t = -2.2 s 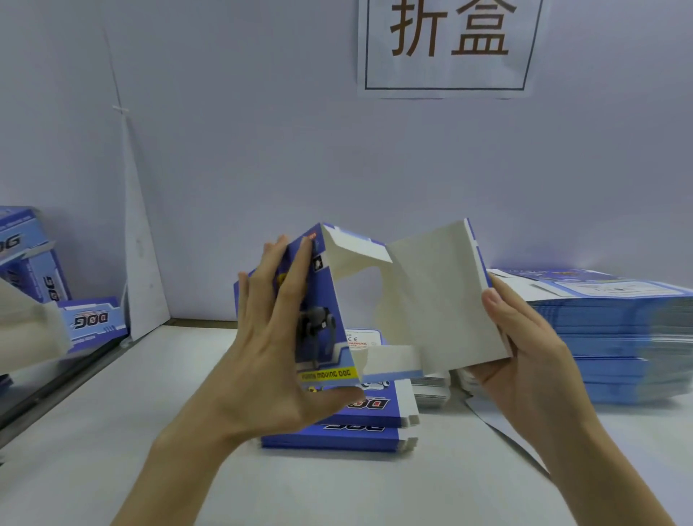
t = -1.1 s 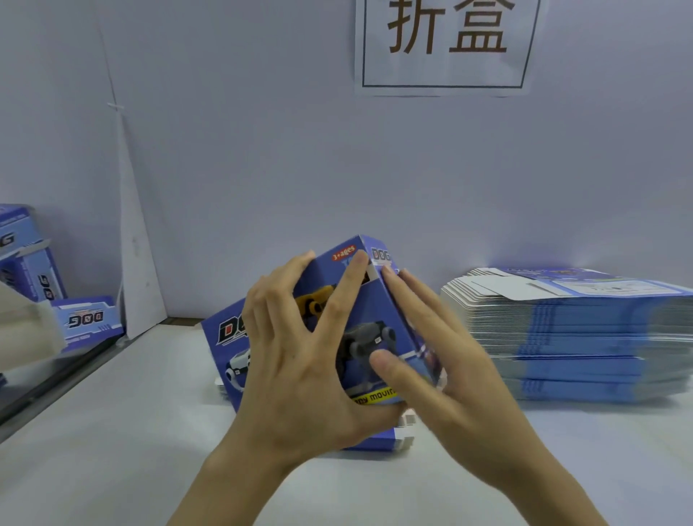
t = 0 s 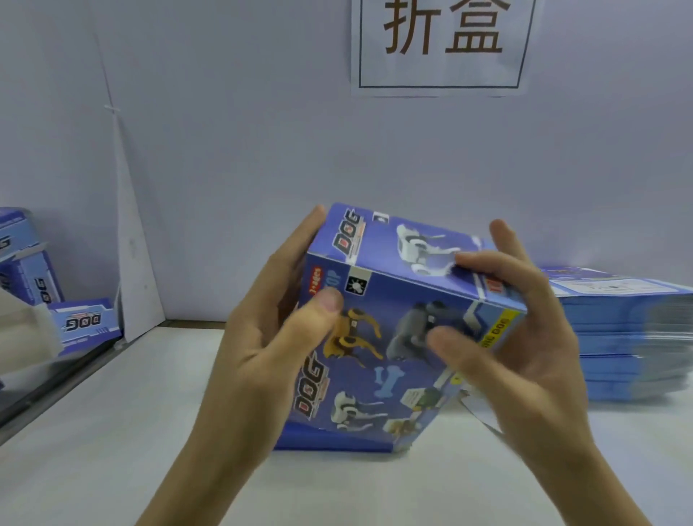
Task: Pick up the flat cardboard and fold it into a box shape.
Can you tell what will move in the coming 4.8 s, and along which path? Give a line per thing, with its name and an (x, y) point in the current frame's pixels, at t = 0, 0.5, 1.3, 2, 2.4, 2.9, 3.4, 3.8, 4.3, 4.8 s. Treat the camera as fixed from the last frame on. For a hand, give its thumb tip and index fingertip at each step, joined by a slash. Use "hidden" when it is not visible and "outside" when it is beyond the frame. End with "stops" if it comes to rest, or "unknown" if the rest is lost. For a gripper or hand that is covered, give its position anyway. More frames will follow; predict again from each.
blue robot dog toy box: (392, 325) (407, 326) (396, 320) (398, 309) (386, 322) (321, 269) (366, 292) (337, 300) (369, 335) (346, 358)
left hand: (350, 300)/(335, 211) (357, 316)/(345, 240) (413, 325)/(351, 215) (392, 350)/(349, 217) (283, 254)/(341, 257) (275, 353)/(285, 317) (325, 295)/(320, 252) (334, 310)/(326, 273) (310, 323)/(318, 277) (297, 291)/(277, 318)
right hand: (421, 338)/(457, 264) (456, 327)/(476, 212) (409, 358)/(449, 244) (416, 362)/(445, 272) (368, 382)/(415, 279) (416, 344)/(428, 241) (381, 401)/(397, 297) (350, 364)/(367, 292) (446, 292)/(428, 290) (407, 320)/(399, 342)

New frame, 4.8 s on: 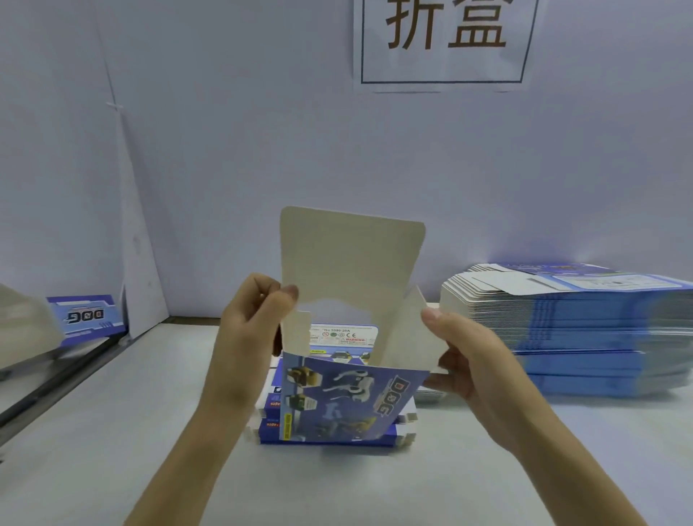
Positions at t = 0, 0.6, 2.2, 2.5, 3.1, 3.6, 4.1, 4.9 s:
blue robot dog toy box: (349, 352) (330, 352) (355, 327) (392, 328) (394, 347) (383, 348) (378, 329) (375, 340)
left hand: (300, 287)/(280, 313) (280, 294)/(275, 314) (408, 393)/(307, 279) (431, 413)/(345, 276) unknown
right hand: (410, 315)/(401, 337) (402, 338)/(386, 323) (406, 328)/(405, 313) (430, 332)/(432, 303) (459, 311)/(416, 302) (429, 307)/(428, 328) (463, 295)/(443, 281) (512, 277)/(473, 270)

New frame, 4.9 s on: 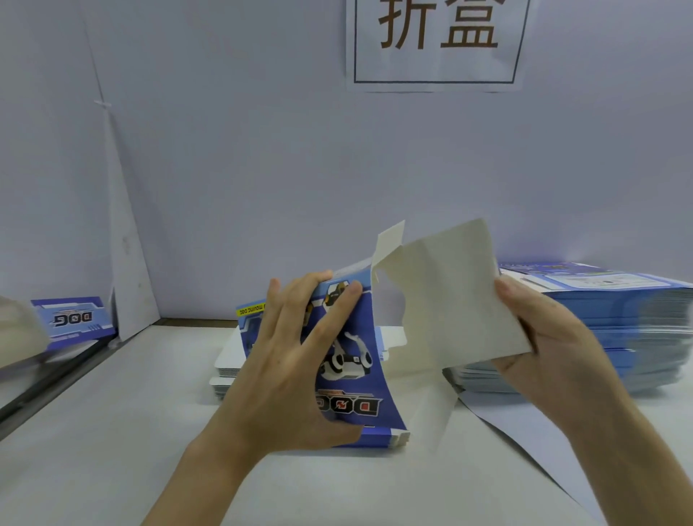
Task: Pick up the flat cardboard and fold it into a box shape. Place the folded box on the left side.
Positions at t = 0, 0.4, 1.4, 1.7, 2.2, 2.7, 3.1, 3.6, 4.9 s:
blue robot dog toy box: (368, 342) (369, 340) (353, 292) (357, 293) (362, 296) (303, 290) outside outside outside
blue robot dog toy box: (233, 358) (233, 358) (233, 358) (233, 358) (233, 358) (233, 358) (233, 358) (233, 358) (313, 369)
left hand: (375, 406)/(357, 278) (382, 401)/(356, 272) (326, 309)/(334, 326) (322, 306)/(335, 320) (332, 313)/(340, 305) (229, 333)/(252, 298) (67, 174)/(10, 196) (325, 434)/(331, 372) (335, 449)/(326, 419)
right hand: (505, 277)/(466, 270) (509, 272)/(470, 270) (405, 333)/(391, 305) (409, 331)/(395, 306) (396, 336)/(388, 303) (376, 343)/(374, 308) (388, 340)/(373, 323) (371, 394)/(366, 374) (385, 378)/(378, 362)

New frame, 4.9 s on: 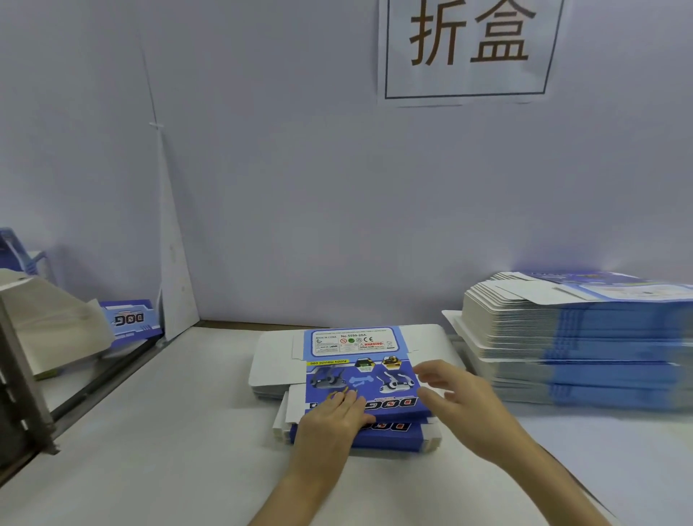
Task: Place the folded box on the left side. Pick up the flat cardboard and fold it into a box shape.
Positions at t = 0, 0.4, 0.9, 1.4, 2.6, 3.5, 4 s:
blue robot dog toy box: (355, 371) (390, 311) (468, 285) (481, 314) (466, 324) (411, 369) (485, 319)
left hand: (368, 450)/(359, 421) (335, 342)/(334, 339) (339, 288)/(329, 253) (474, 365)/(460, 317) (371, 326)/(373, 323) (325, 303)/(352, 343) (404, 353)/(368, 274)
right hand: (417, 382)/(410, 367) (453, 348)/(453, 313) (483, 304)/(498, 266) (430, 333)/(432, 284) (472, 330)/(462, 315) (428, 396)/(451, 281) (450, 383)/(429, 349)

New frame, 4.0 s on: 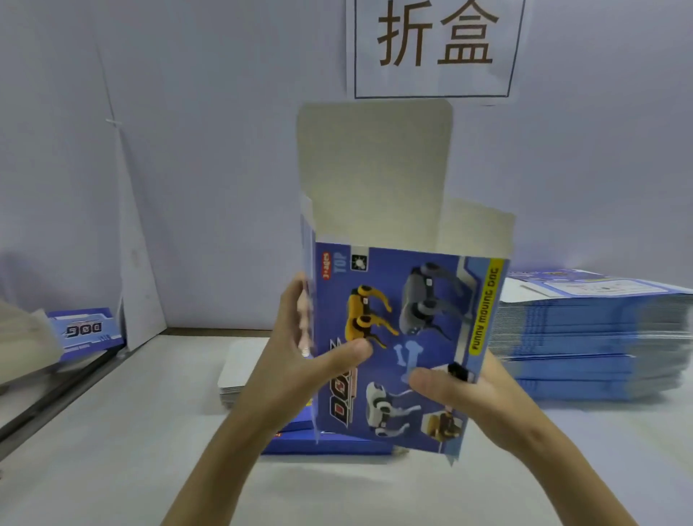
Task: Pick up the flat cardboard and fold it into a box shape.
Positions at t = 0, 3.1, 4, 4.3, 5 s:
blue robot dog toy box: (395, 331) hidden (361, 326) (410, 342) (384, 326)

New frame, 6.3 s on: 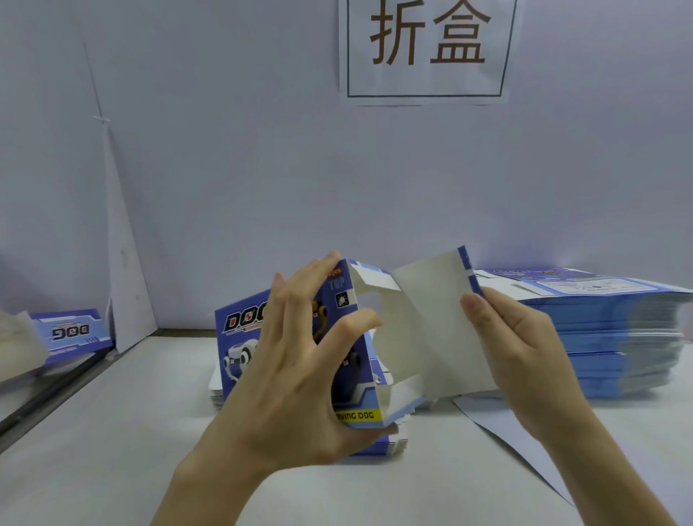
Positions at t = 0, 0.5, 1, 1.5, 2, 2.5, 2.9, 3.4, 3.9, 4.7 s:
blue robot dog toy box: (352, 342) (354, 345) (339, 331) (311, 338) (322, 351) (410, 413) (389, 429) (397, 430) (406, 419) (381, 337)
left hand: (401, 419)/(378, 317) (395, 431)/(382, 308) (391, 404)/(363, 307) (408, 388)/(369, 302) (423, 374)/(355, 255) (359, 338)/(357, 273) (321, 320)/(322, 331) (322, 325)/(321, 345) (379, 362)/(350, 340) (330, 297)/(334, 280)
right hand: (455, 293)/(455, 328) (468, 297)/(445, 317) (451, 312)/(423, 298) (394, 334)/(374, 275) (397, 358)/(389, 279) (460, 312)/(434, 324) (451, 317)/(432, 321) (457, 316)/(431, 325) (485, 303)/(464, 309) (439, 307)/(397, 310)

